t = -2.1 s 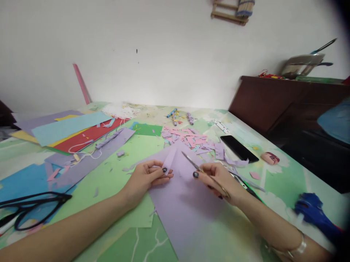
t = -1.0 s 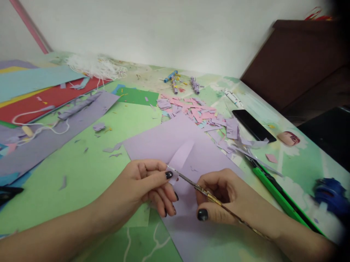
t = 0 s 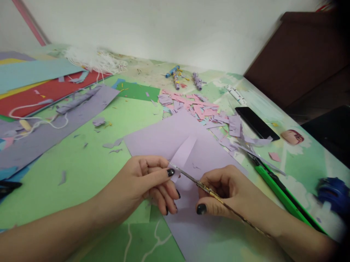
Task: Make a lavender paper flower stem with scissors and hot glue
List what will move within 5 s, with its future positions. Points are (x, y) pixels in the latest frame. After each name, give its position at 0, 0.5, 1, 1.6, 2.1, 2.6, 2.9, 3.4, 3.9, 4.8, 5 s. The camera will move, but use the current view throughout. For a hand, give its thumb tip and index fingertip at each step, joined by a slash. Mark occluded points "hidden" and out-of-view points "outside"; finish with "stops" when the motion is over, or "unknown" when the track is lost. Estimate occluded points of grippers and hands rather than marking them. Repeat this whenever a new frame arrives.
gold-handled scissors: (208, 191) (209, 191) (208, 190) (208, 191) (214, 182) (221, 183) (219, 189) (212, 191) (212, 190) (209, 196) (209, 196)
small lavender paper piece: (179, 162) (179, 161) (179, 161) (179, 161) (177, 168) (177, 179) (180, 184) (172, 190) (181, 194) (181, 201) (179, 201)
left hand: (176, 174)/(172, 183) (177, 172)/(173, 182) (177, 172)/(172, 182) (176, 173)/(172, 181) (176, 173)/(181, 177) (180, 178)/(179, 176) (190, 188)/(178, 177) (196, 200)/(178, 192) (199, 203)/(188, 201) (196, 208)/(190, 212) (195, 213)/(192, 216)
right hand: (194, 214)/(213, 209) (193, 212)/(215, 209) (194, 212)/(216, 207) (194, 212)/(218, 208) (196, 196)/(217, 200) (203, 191)/(223, 195) (205, 198)/(224, 202) (206, 201)/(217, 205) (206, 199)/(218, 206) (201, 202)/(212, 208) (201, 207)/(212, 212)

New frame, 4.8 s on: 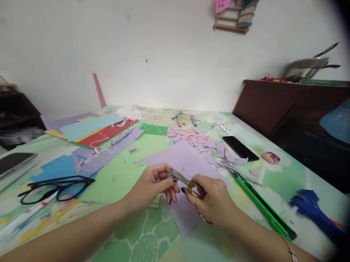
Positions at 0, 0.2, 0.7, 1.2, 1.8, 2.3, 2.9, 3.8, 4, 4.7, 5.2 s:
left hand: (179, 178)/(177, 182) (179, 181)/(178, 183) (180, 182)/(179, 184) (179, 181)/(177, 185) (176, 180)/(174, 186) (174, 181)/(173, 187) (175, 179)/(172, 186) (176, 177)/(177, 175) stops

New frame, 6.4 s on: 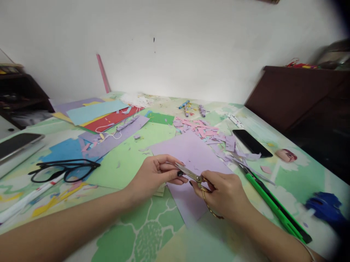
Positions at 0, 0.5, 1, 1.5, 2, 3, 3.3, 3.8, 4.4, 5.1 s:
right hand: (197, 181)/(203, 186) (195, 182)/(202, 186) (196, 182)/(204, 187) (197, 179)/(208, 185) (196, 179)/(206, 185) (195, 183)/(205, 189) (194, 183)/(205, 189) (195, 183)/(207, 190) stops

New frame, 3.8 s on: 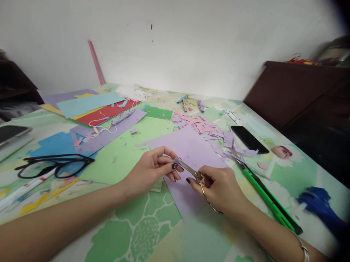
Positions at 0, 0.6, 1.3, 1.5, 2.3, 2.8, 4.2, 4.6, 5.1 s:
left hand: (180, 163)/(178, 160) (179, 163)/(176, 163) (179, 163)/(176, 162) (180, 163)/(176, 162) (180, 162)/(176, 161) (178, 161)/(176, 160) (176, 161)/(173, 156) (175, 160)/(170, 154) (173, 163)/(171, 155)

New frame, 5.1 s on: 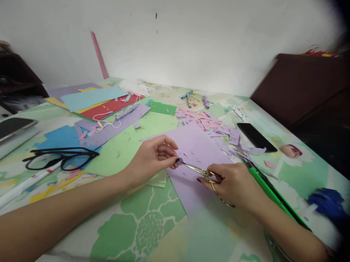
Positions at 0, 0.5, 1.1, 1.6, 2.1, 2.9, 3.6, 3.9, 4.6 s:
right hand: (204, 177)/(214, 183) (203, 176)/(214, 183) (200, 175)/(212, 184) (199, 175)/(211, 184) (197, 178)/(212, 185) (196, 175)/(211, 185) (193, 175)/(206, 184) (195, 175)/(208, 185) (196, 176)/(209, 186)

